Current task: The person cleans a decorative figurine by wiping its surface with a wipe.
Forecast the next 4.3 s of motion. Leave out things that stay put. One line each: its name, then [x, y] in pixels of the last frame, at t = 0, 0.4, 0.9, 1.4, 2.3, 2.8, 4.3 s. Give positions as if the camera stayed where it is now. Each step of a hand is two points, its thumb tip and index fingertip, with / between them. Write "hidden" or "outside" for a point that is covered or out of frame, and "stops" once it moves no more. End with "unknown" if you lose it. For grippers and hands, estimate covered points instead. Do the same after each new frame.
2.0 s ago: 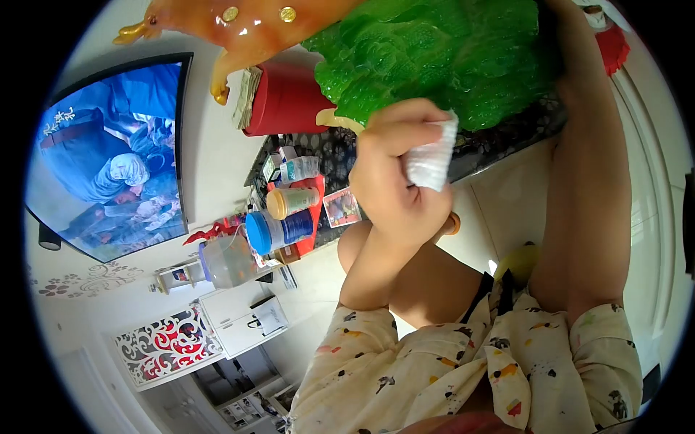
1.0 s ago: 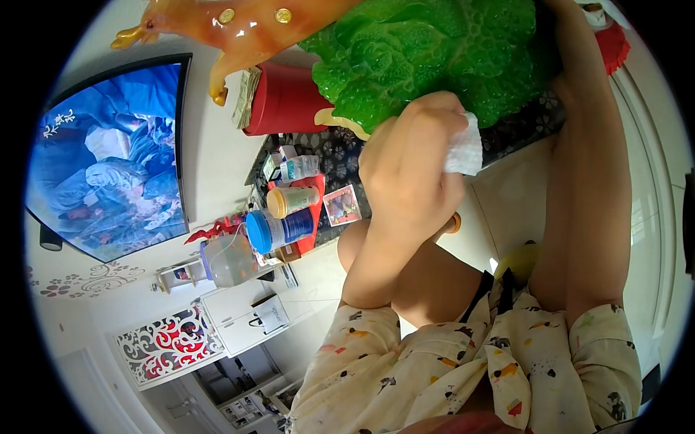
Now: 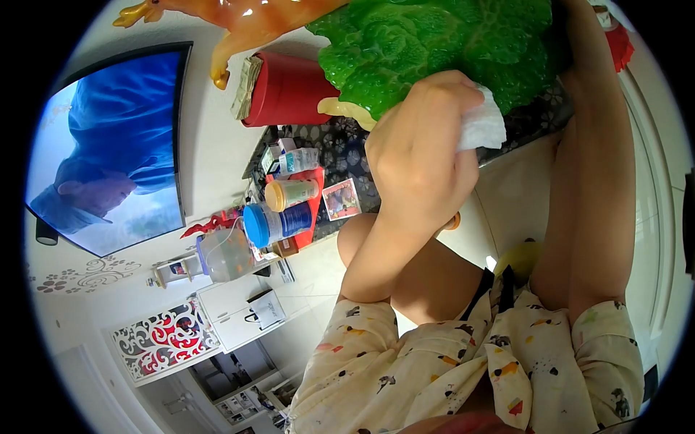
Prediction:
white wipe: [482, 123] [506, 122] [508, 128] [442, 128] [487, 182] [343, 156] [359, 154]
left hand: [437, 126]/[466, 92] [459, 132]/[474, 98] [462, 149]/[472, 104] [444, 111]/[429, 96] [465, 176]/[484, 157] [322, 122]/[285, 126] [360, 124]/[359, 81]

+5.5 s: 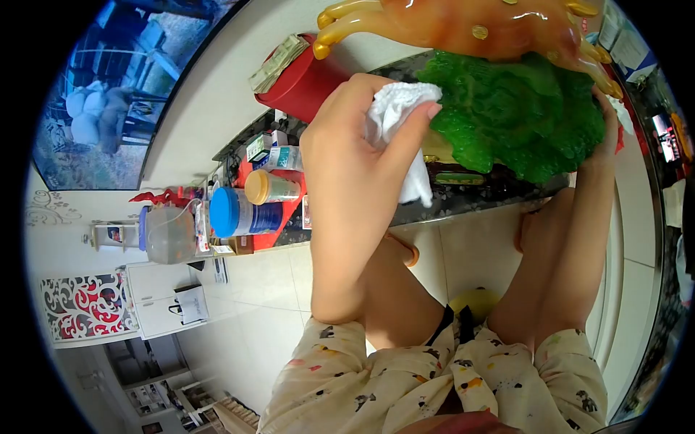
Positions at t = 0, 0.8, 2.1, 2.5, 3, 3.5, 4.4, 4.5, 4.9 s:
white wipe: [400, 125] [455, 110] [458, 110] [476, 112] [457, 113] [401, 112] [397, 129] [398, 128] [442, 133]
left hand: [423, 107]/[402, 99] [437, 109]/[444, 91] [442, 116]/[455, 96] [445, 120]/[461, 97] [437, 114]/[459, 98] [378, 90]/[365, 81] [405, 91]/[383, 94] [405, 86]/[384, 91] [463, 95]/[429, 101]

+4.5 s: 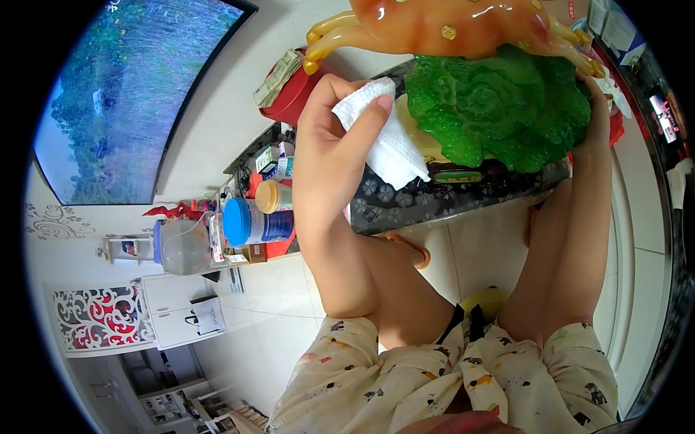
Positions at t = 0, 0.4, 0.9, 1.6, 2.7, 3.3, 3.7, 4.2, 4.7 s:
white wipe: [384, 132] [429, 133] [435, 130] [409, 121] hidden [429, 115] stops
left hand: [387, 93]/[369, 100] [446, 96]/[415, 104] [430, 102]/[411, 105] [408, 101]/[394, 85] [428, 97]/[437, 87] [434, 103]/[432, 91] [435, 99]/[435, 86] [439, 97]/[448, 98] [418, 90]/[417, 89]

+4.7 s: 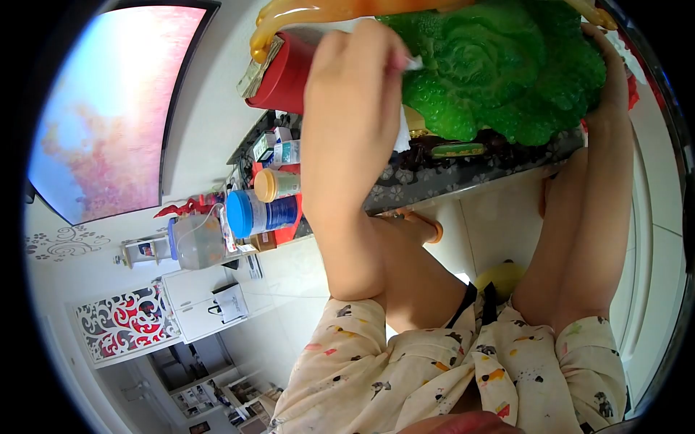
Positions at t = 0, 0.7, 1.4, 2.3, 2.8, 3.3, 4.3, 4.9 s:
white wipe: [405, 92] [402, 92] [399, 92] [398, 98] [396, 93] [391, 85] [402, 66] [409, 64]
left hand: [388, 59]/[382, 58] [412, 65]/[416, 55] [389, 63]/[379, 64] [392, 61]/[394, 52] [407, 70]/[391, 56] [400, 72]/[395, 59] [408, 59]/[381, 41] [404, 66]/[396, 45]
right hand: [586, 26]/[563, 19] [585, 23]/[551, 10] [585, 24]/[553, 10] [587, 27]/[566, 20] [581, 24]/[557, 17] [580, 27]/[557, 20] [581, 19]/[546, 7] [577, 22]/[548, 16]

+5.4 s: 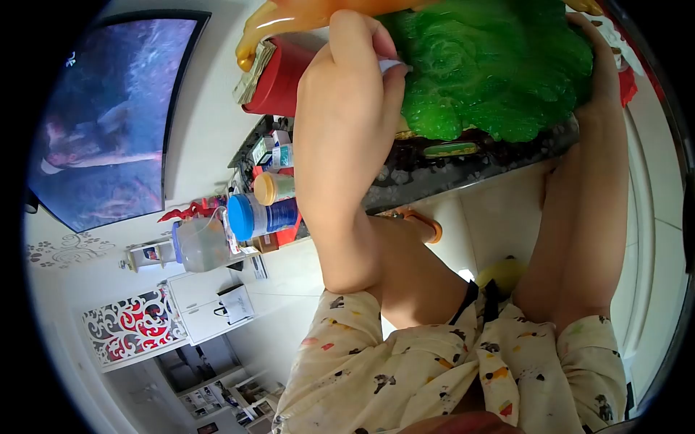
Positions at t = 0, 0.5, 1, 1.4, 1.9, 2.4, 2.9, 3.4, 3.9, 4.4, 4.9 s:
white wipe: [391, 67] [384, 68] [381, 78] [380, 78] [352, 113] [405, 68] [411, 72] [412, 91] [423, 92] [433, 92] [422, 104]
left hand: [394, 64]/[373, 45] [393, 61]/[366, 45] [391, 68]/[379, 63] [391, 72]/[381, 61] [362, 79]/[329, 81] [390, 67]/[379, 63] [396, 69]/[378, 68] [409, 87]/[390, 70] [429, 85]/[413, 75] [434, 88]/[412, 71] [419, 83]/[391, 83]
right hand: [568, 11]/outside [560, 12]/[539, 11] [565, 12]/[548, 12] [564, 13]/[543, 13] [567, 17]/[548, 17] [567, 16]/[549, 16] [567, 16]/[550, 16] [564, 18]/[548, 18] [565, 17]/[547, 17] [566, 16]/[548, 15] [570, 15]/[537, 8]

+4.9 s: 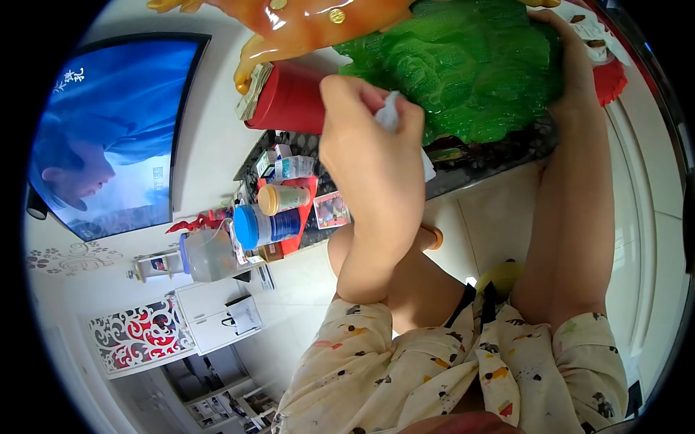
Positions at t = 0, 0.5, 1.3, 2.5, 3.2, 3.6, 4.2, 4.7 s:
white wipe: [393, 117] [384, 122] [398, 137] [412, 143] [413, 137] [367, 123] [386, 127] [417, 148]
left hand: [391, 98]/[363, 101] [381, 99]/[353, 87] [391, 106]/[361, 96] [401, 117]/[396, 93] [403, 117]/[395, 109] [349, 98]/[328, 100] [384, 102]/[355, 90] [405, 105]/[387, 94]
right hand: [534, 13]/[503, 12] [535, 10]/[504, 9] [533, 9]/[511, 12] [531, 9]/[509, 12] [530, 10]/[509, 14] [527, 10]/[511, 15] [531, 11]/[518, 17] [532, 11]/[521, 18]

